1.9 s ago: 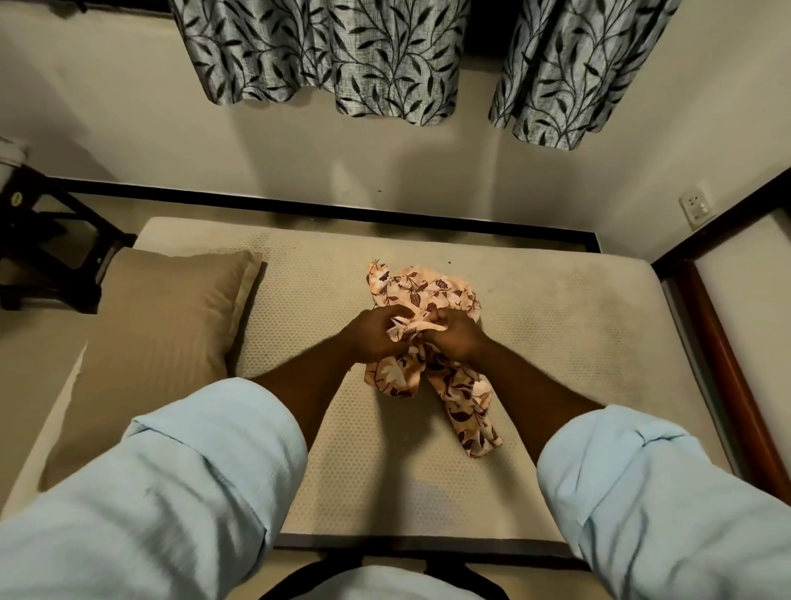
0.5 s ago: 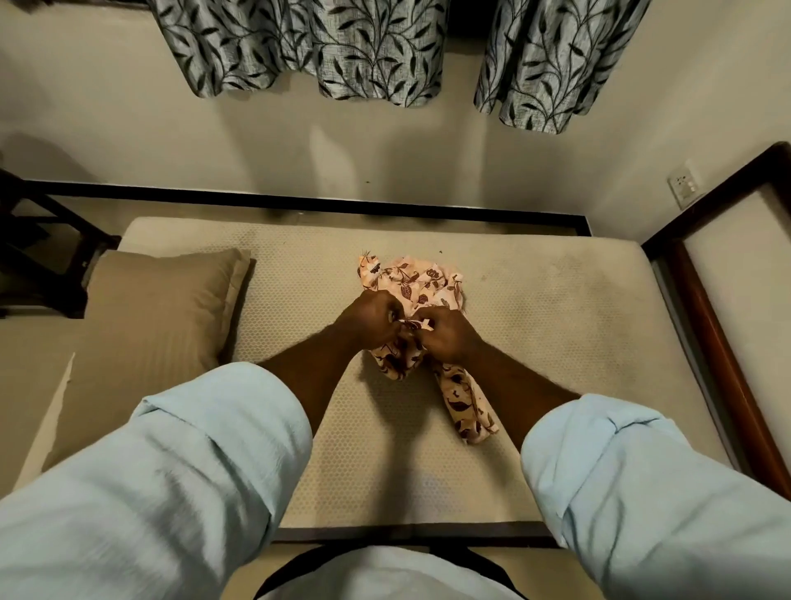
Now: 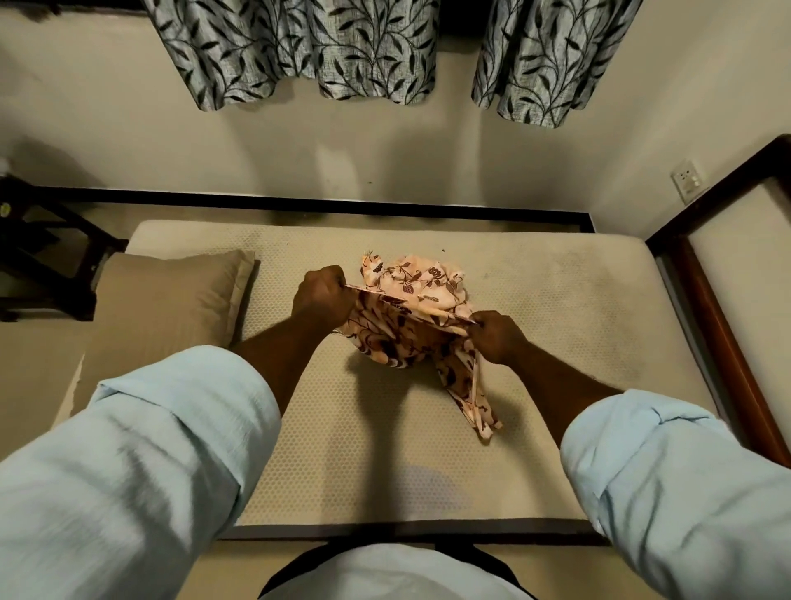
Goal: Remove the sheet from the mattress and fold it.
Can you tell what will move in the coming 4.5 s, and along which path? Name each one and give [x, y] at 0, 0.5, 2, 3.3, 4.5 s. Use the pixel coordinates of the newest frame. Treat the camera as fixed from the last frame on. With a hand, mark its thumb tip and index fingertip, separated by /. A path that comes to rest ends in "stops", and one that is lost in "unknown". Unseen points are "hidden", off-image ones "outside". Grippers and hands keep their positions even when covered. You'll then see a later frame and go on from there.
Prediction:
peach floral bedsheet: [414, 322] [413, 319] [396, 319] [400, 317] [406, 319]
left hand: [345, 290]/[344, 290] [356, 302]/[351, 283] [275, 270]/[276, 271] [362, 294]/[362, 293] [388, 312]/[387, 308]
right hand: [465, 325]/[465, 328] [451, 300]/[445, 305] [485, 339]/[484, 314] [453, 332]/[457, 302] [442, 344]/[448, 320]

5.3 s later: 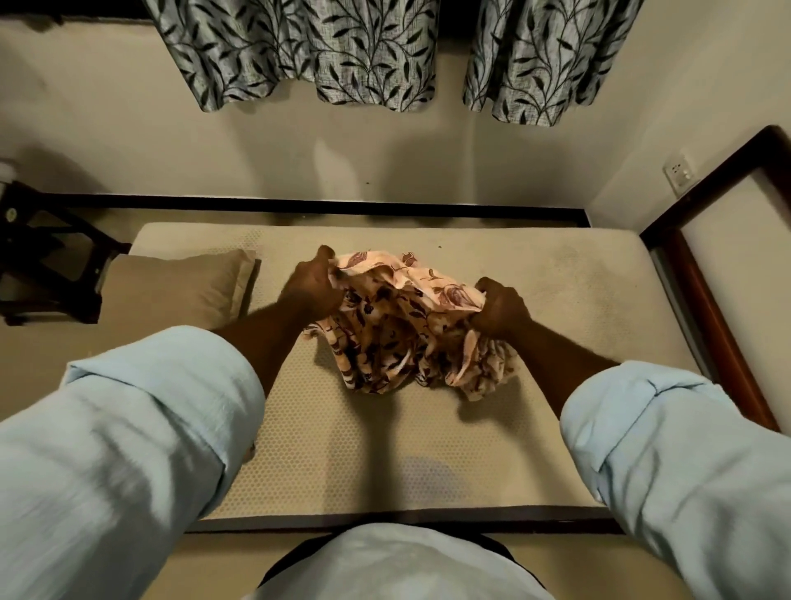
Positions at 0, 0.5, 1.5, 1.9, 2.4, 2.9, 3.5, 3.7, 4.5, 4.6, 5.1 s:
peach floral bedsheet: [405, 322] [419, 338] [422, 333] [421, 335] [411, 335] [411, 335] [411, 330] stops
left hand: [344, 288]/[337, 262] [409, 319]/[411, 316] [326, 271]/[328, 272] [348, 332]/[330, 326] [387, 317]/[390, 335] [401, 331]/[387, 334] [402, 333]/[403, 336] [411, 315]/[411, 324] [399, 327]/[398, 329] stops
right hand: [463, 320]/[473, 299] [430, 337]/[428, 321] [526, 335]/[527, 323] [470, 336]/[473, 335] [426, 335]/[425, 339] [437, 324]/[431, 316] [430, 314]/[420, 305] [434, 309]/[421, 299] [410, 331]/[413, 342] [408, 330]/[414, 335] [416, 331]/[417, 330]

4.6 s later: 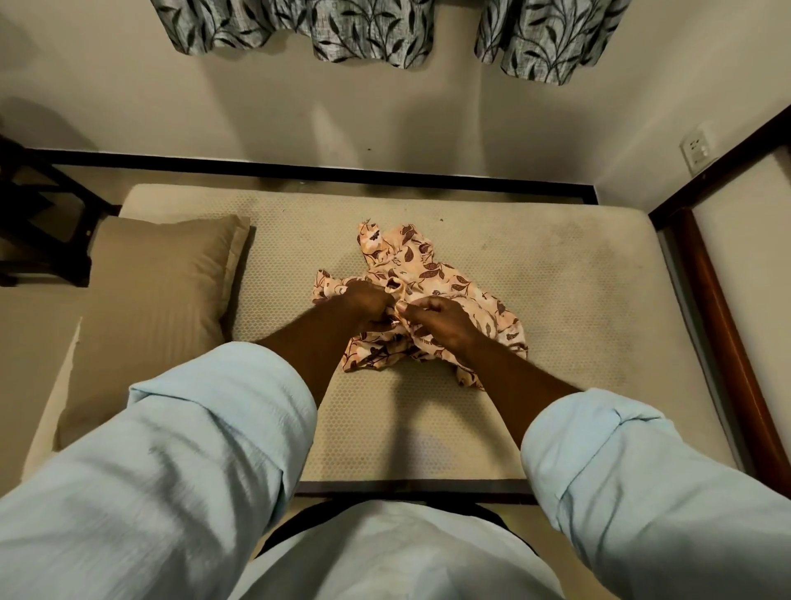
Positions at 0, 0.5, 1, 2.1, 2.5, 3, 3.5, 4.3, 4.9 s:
peach floral bedsheet: [413, 299] [411, 304] [408, 300] [391, 316] [396, 317] [427, 314] [435, 307] [427, 306] [407, 309]
left hand: [395, 305]/[395, 306] [399, 304]/[398, 307] [389, 306]/[389, 309] [345, 386]/[370, 378] [335, 361]/[346, 364] [317, 295]/[309, 301] [287, 242]/[270, 237] [264, 219]/[267, 221] [334, 184]/[339, 214]
right hand: [403, 306]/[409, 311] [411, 306]/[413, 306] [398, 317]/[398, 310] [388, 368]/[389, 346] [426, 328]/[437, 308] [466, 297]/[489, 291] [498, 280]/[511, 271] [485, 251]/[504, 258] [407, 273]/[407, 264]

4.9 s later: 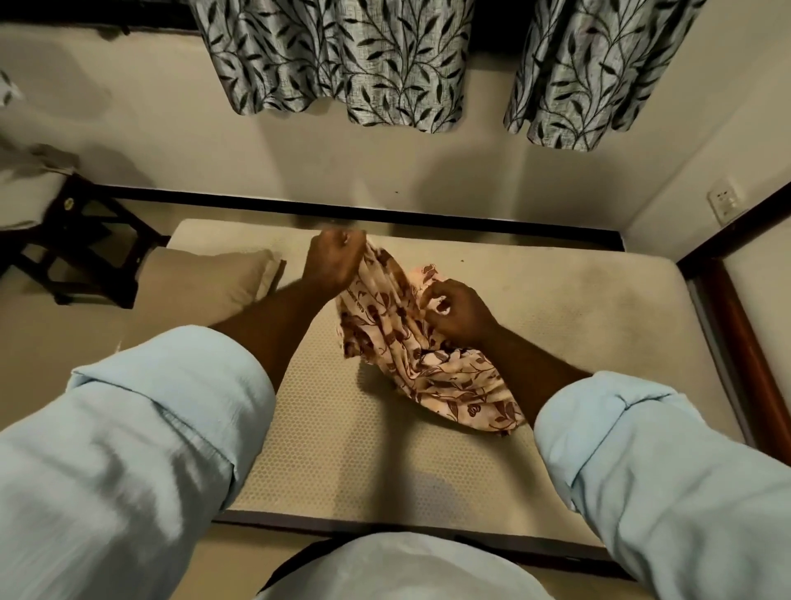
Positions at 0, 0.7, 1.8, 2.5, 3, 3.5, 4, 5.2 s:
peach floral bedsheet: [420, 349] [410, 350] [402, 358] [404, 355] [379, 350] [386, 351] [393, 354] [411, 358]
left hand: [357, 230]/[361, 257] [361, 286]/[363, 291] [313, 291]/[324, 288] [300, 291]/[312, 285] [324, 286]/[328, 299] [330, 302]/[331, 312] [306, 304]/[303, 313] [344, 256]/[341, 277]
right hand: [423, 314]/[423, 305] [391, 319]/[395, 324] [396, 345]/[395, 330] [410, 302]/[403, 307] [369, 349]/[382, 349] [382, 328]/[390, 314] [392, 315]/[391, 321] [380, 339]/[383, 351]

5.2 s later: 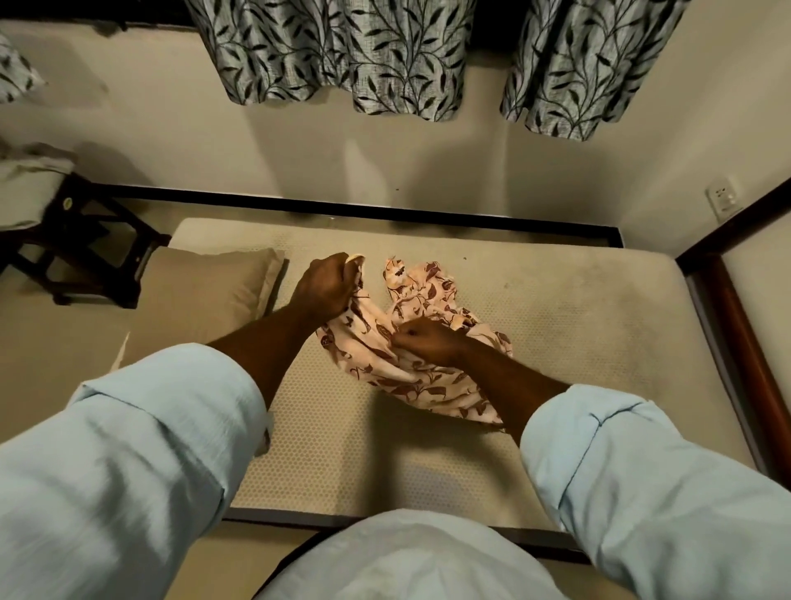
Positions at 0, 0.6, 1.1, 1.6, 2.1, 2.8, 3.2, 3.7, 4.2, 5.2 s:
peach floral bedsheet: [423, 356] [410, 343] [391, 359] [388, 371] [381, 358] [388, 361] [380, 363] [378, 367] [381, 374] [394, 372]
left hand: [356, 256]/[352, 277] [251, 230]/[260, 240] [286, 240]/[302, 256] [314, 250]/[331, 272] [298, 237]/[304, 256] [283, 247]/[277, 282] [284, 236]/[282, 276] [324, 257]/[326, 289] [285, 279]/[287, 302] [336, 310]/[339, 303]
right hand: [391, 338]/[395, 350] [389, 407]/[389, 386] [411, 392]/[411, 377] [378, 385]/[377, 383] [356, 379]/[358, 370] [442, 281]/[448, 271] [397, 342]/[399, 359] [360, 349]/[382, 340] [404, 359]/[418, 343] [358, 328]/[364, 342]

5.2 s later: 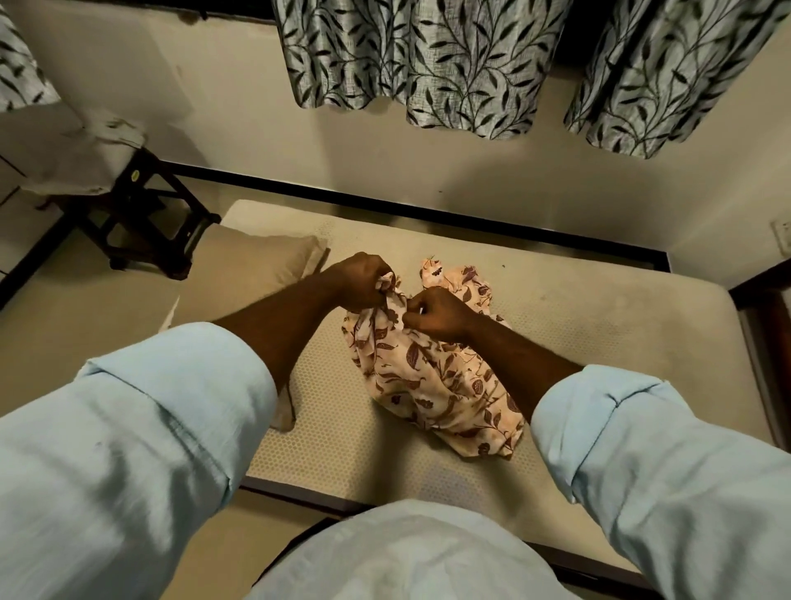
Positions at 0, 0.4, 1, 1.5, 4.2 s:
peach floral bedsheet: [433, 365] [423, 362] [425, 349] [413, 356] [441, 374]
left hand: [383, 298]/[386, 292] [353, 271]/[362, 262] [339, 294]/[345, 285] [340, 313]/[345, 309] [336, 320]/[318, 303]
right hand: [402, 318]/[408, 332] [413, 358]/[420, 355] [373, 397]/[370, 395] [378, 323]/[383, 308] [525, 384]/[539, 381]

